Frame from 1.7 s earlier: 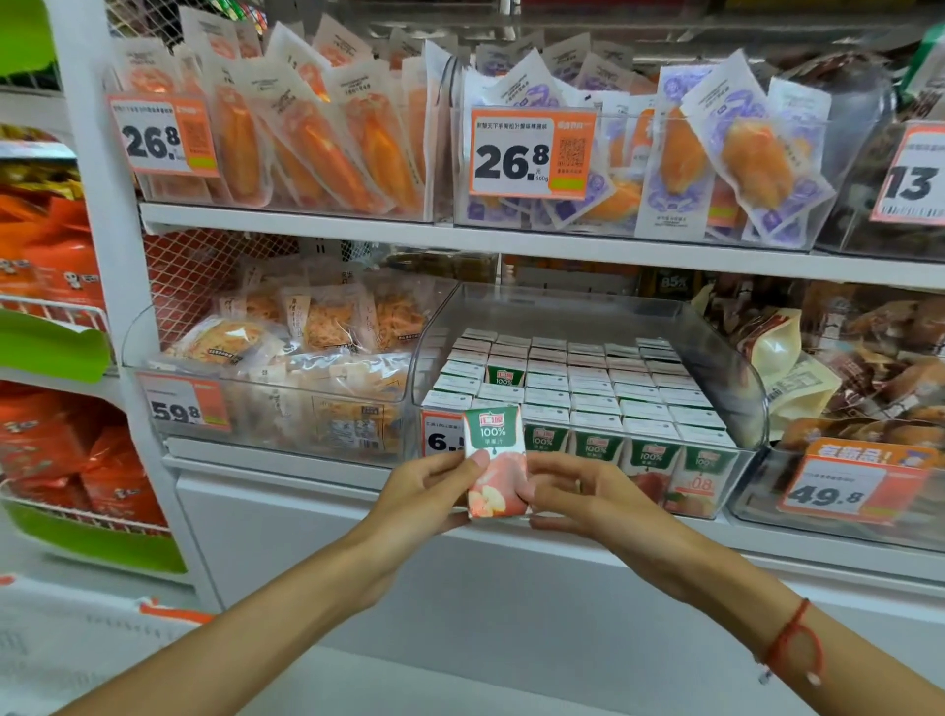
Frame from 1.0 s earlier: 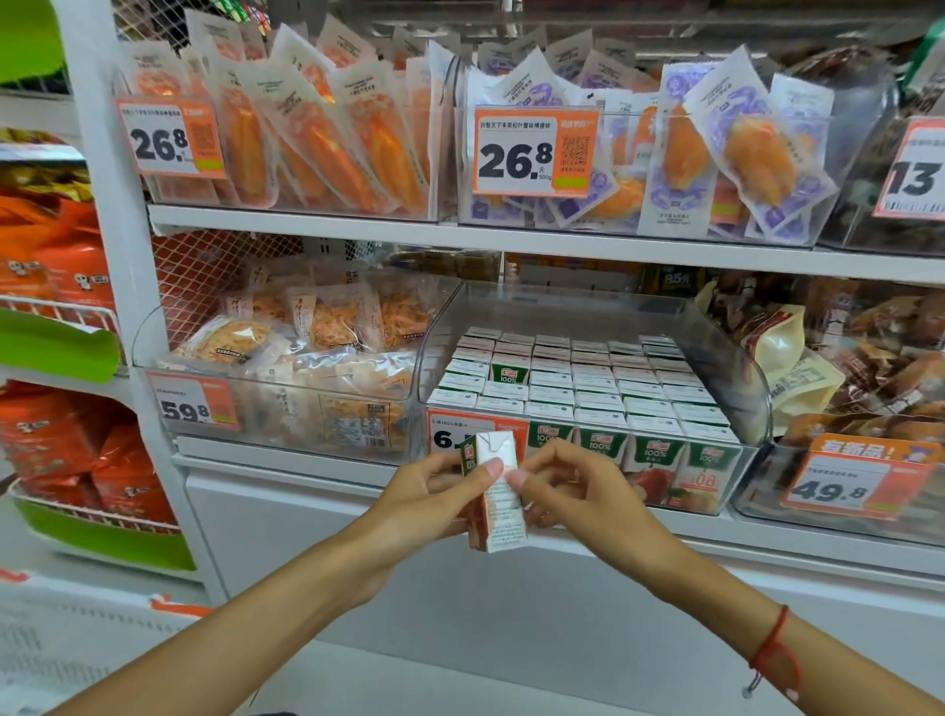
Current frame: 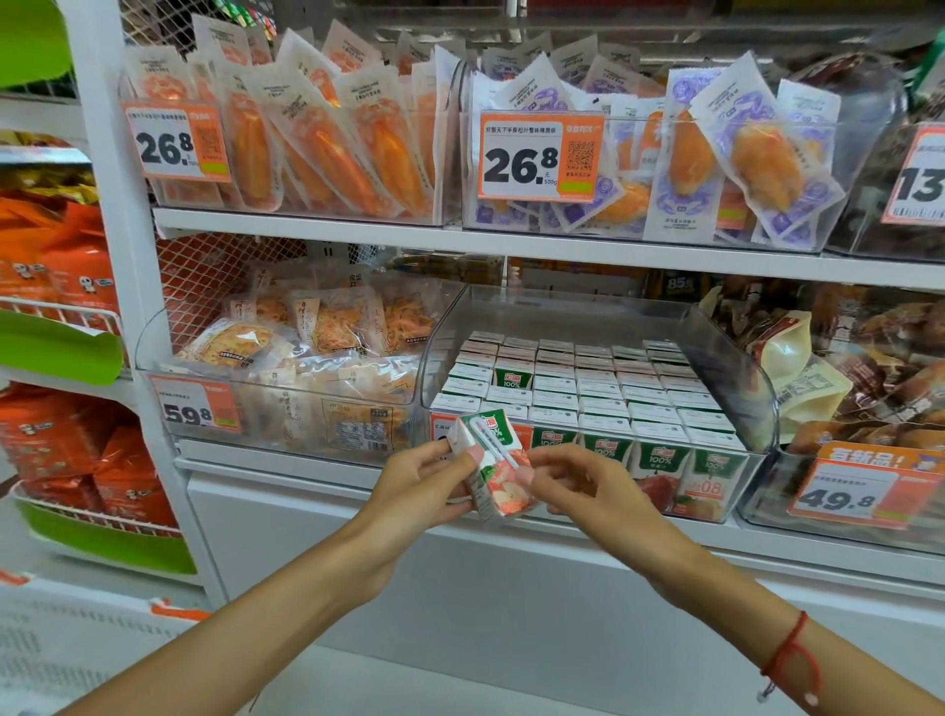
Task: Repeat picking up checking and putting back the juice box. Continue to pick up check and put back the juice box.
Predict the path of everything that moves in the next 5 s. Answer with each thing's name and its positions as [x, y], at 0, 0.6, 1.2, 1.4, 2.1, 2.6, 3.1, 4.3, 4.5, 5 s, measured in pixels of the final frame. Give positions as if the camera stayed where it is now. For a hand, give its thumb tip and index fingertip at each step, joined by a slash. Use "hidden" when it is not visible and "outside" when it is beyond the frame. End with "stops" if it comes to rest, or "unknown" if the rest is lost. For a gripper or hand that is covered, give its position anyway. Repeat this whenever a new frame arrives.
green and white apple juice box: [493, 464] [515, 479] [497, 460] [499, 457] [517, 470] [491, 465] [511, 466] [513, 432] [497, 424] [515, 351]
left hand: [481, 451]/[488, 440] [491, 477]/[510, 453] [490, 431]/[512, 446] [512, 452]/[499, 411] [541, 493]/[507, 421] [486, 434]/[480, 429] [492, 461]/[491, 453] [480, 411]/[507, 425] [478, 430]/[481, 416] [524, 358]/[520, 321]
right hand: [514, 476]/[514, 462] [511, 501]/[524, 461] [519, 455]/[499, 435] [540, 443]/[508, 441] [549, 444]/[535, 433] [501, 508]/[486, 433] [539, 449]/[521, 442] [549, 465]/[535, 422] [536, 461]/[529, 410] [588, 431]/[586, 409]

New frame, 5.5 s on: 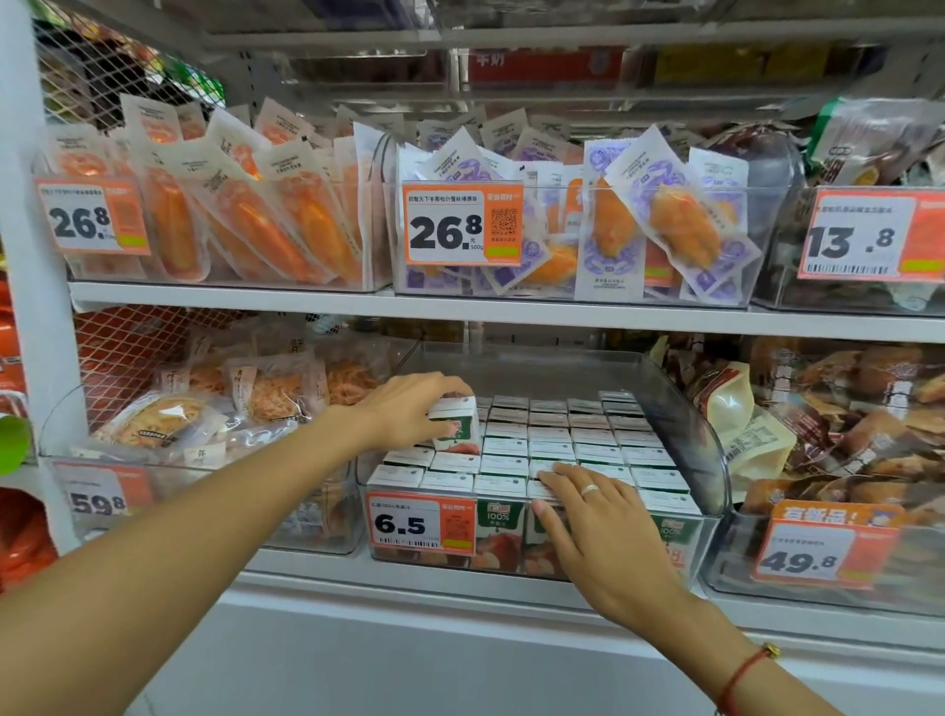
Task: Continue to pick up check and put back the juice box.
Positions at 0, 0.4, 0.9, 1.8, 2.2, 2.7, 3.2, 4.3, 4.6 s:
green and white apple juice box: [455, 424] [462, 445] stops
green and white apple juice box: hidden hidden hidden [465, 415] [454, 375] [441, 554] [453, 546] [433, 542] [428, 540]
left hand: [456, 423]/[473, 387] [450, 438]/[479, 429] [467, 424]/[482, 418] [464, 398]/[462, 386] [434, 342]/[431, 350] [413, 475]/[436, 502] [423, 533]/[437, 510] [410, 531]/[426, 510] [403, 523]/[406, 513]
right hand: [537, 499]/[534, 468] [536, 498]/[533, 468] [542, 468]/[534, 466] [547, 468]/[538, 469] [543, 470]/[539, 468] [464, 473]/[418, 521] [469, 503]/[441, 537] [436, 580]/[436, 519] [423, 577]/[442, 502]

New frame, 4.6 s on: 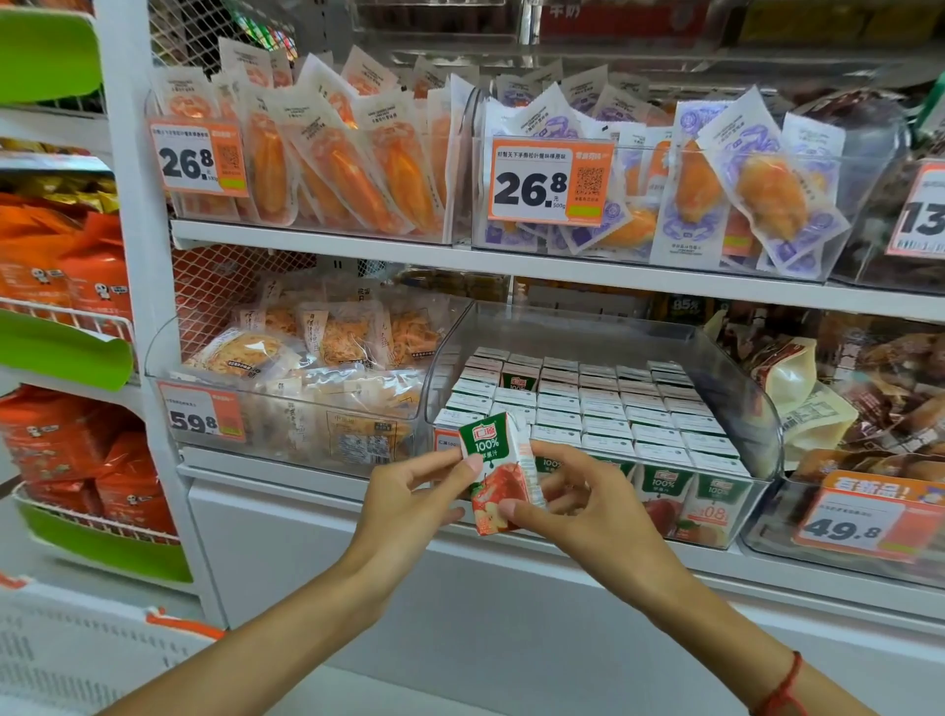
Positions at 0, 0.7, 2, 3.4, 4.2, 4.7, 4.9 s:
green and white apple juice box: [502, 472] [504, 467] [501, 462] [480, 464] [510, 474] [518, 473] [507, 439]
left hand: [480, 456]/[485, 446] [495, 460]/[504, 428] [486, 452]/[494, 449] [480, 445]/[483, 422] [491, 453]/[505, 462] [512, 451]/[500, 463] [520, 488]/[478, 400]
right hand: [497, 503]/[513, 442] [515, 500]/[502, 451] [486, 514]/[512, 463] [500, 511]/[487, 433] [532, 457]/[507, 452] [534, 444]/[517, 469] [541, 440]/[494, 477]

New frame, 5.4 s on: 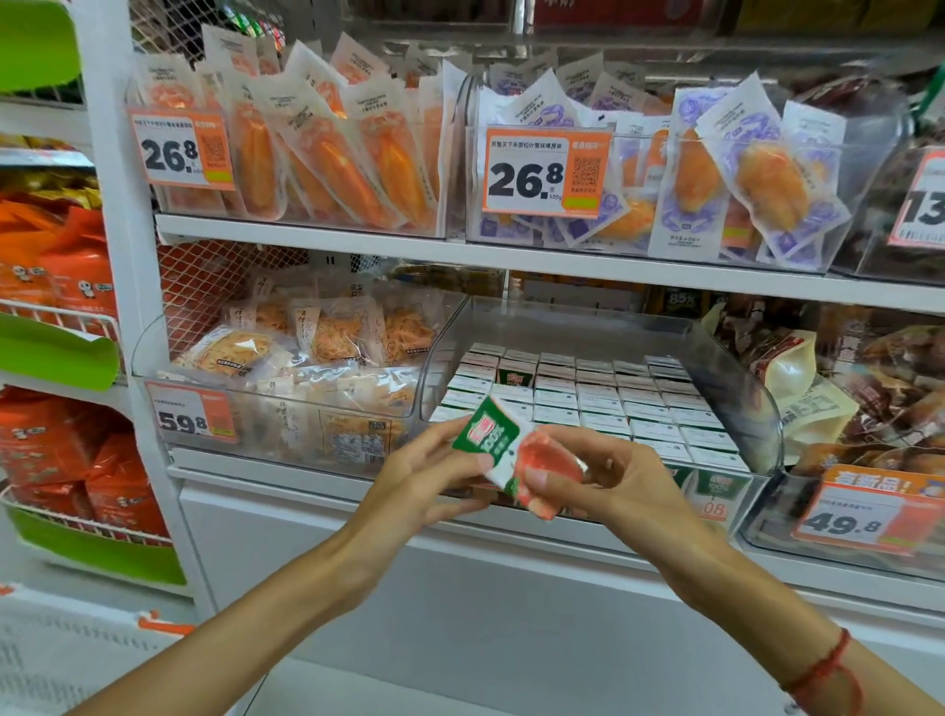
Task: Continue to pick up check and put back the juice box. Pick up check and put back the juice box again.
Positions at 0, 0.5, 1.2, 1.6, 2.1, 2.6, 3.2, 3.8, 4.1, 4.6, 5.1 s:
green and white apple juice box: [517, 458] [487, 385] [515, 363] [519, 378] stops
green and white apple juice box: [515, 373] [515, 373] [515, 373] [515, 373] [515, 373] [515, 373] [515, 367] [525, 387] [528, 471] [520, 492] [502, 475]
left hand: [494, 472]/[493, 430] [491, 396]/[471, 360] [517, 371]/[528, 333] [508, 376]/[530, 361] [504, 372]/[525, 369] [516, 370]/[518, 361] [518, 361]/[512, 355] [512, 328]/[511, 326] [500, 387]/[508, 394] [508, 466]/[515, 453] [488, 448]/[481, 440]
right hand: [524, 478]/[522, 436] [581, 431]/[586, 411] [591, 442]/[583, 410] [594, 446]/[586, 440] [591, 448]/[585, 433] [596, 446]/[587, 435] [596, 448]/[587, 435] [591, 425]/[581, 413] [530, 413]/[509, 432] [528, 450]/[508, 455] [496, 517]/[506, 456]

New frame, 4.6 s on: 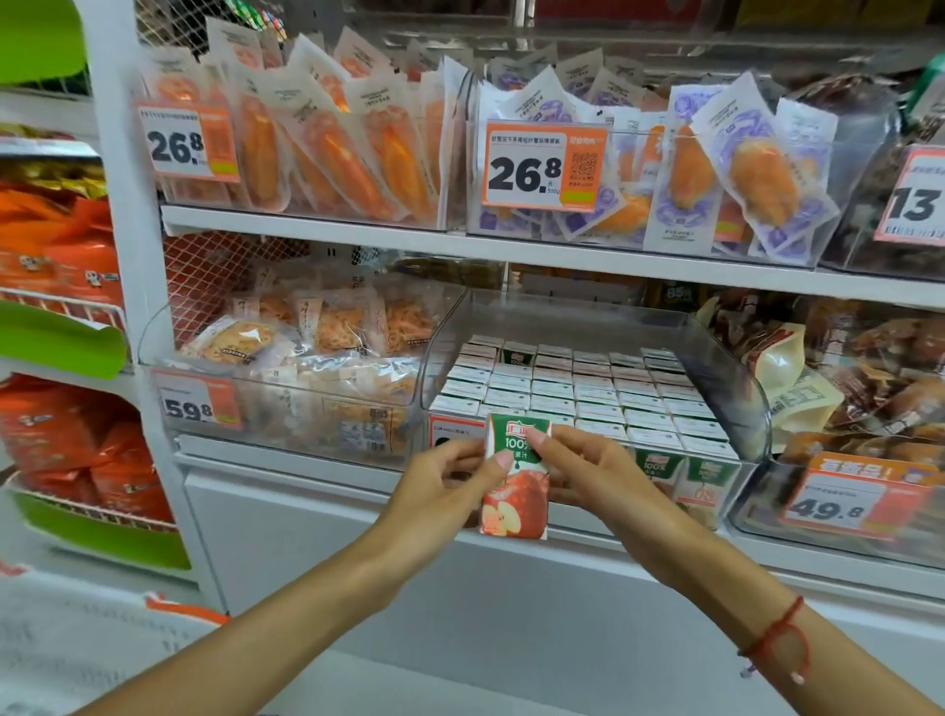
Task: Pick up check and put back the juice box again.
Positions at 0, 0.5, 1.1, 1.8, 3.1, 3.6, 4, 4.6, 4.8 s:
green and white apple juice box: [517, 477] [500, 460] [505, 484] [522, 482] [510, 466] [536, 454] [503, 453] [511, 462] [515, 441]
left hand: [506, 451]/[513, 440] [487, 434]/[480, 427] [504, 470]/[507, 432] [521, 494]/[521, 419] [500, 464]/[503, 420] [515, 483]/[524, 425] [490, 450]/[477, 388] [499, 450]/[491, 428] [510, 438]/[493, 386]
right hand: [525, 436]/[506, 442] [494, 500]/[504, 442] [523, 459]/[517, 426] [541, 483]/[528, 428] [531, 488]/[514, 450] [544, 487]/[537, 423] [532, 501]/[520, 402] [543, 449]/[515, 441] [536, 457]/[516, 437]

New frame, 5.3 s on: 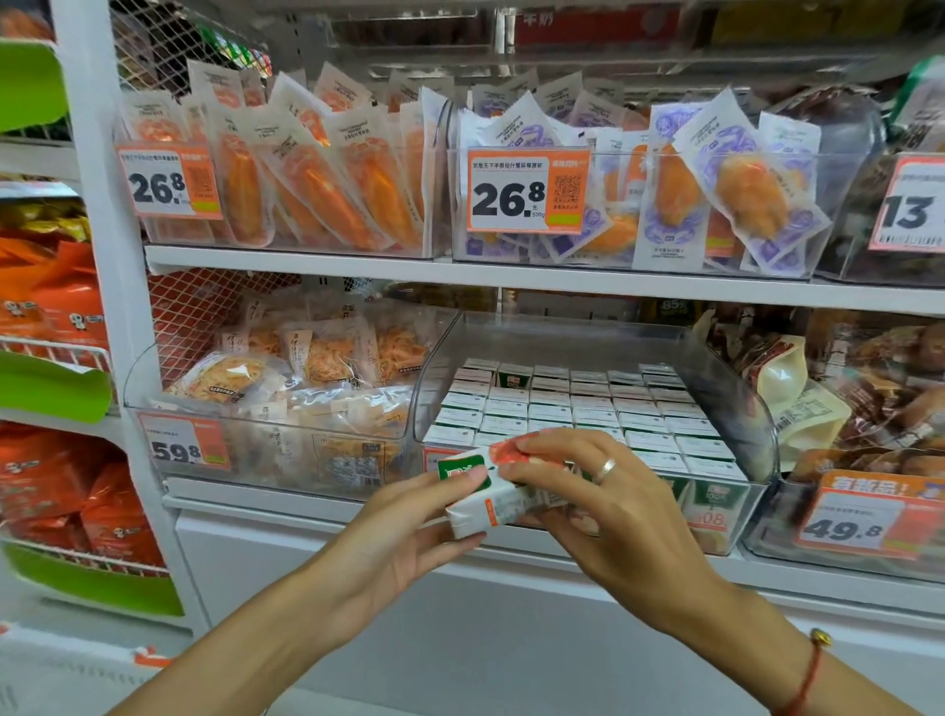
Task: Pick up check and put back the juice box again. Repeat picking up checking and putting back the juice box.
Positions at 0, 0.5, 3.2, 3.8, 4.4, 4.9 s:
green and white apple juice box: [499, 484] [519, 368] [511, 378] stops
green and white orange juice box: [514, 376] hidden [517, 355] [526, 416] [521, 506] [522, 521]
left hand: [485, 480]/[503, 473] [516, 367]/[491, 329] [512, 344]/[511, 326] [491, 374]/[504, 377] [501, 474]/[490, 449] [506, 498]/[511, 479]
right hand: [526, 511]/[504, 460] [604, 442]/[598, 423] [606, 466]/[586, 411] [577, 454]/[580, 426] [540, 468]/[512, 478] [556, 464]/[529, 486]

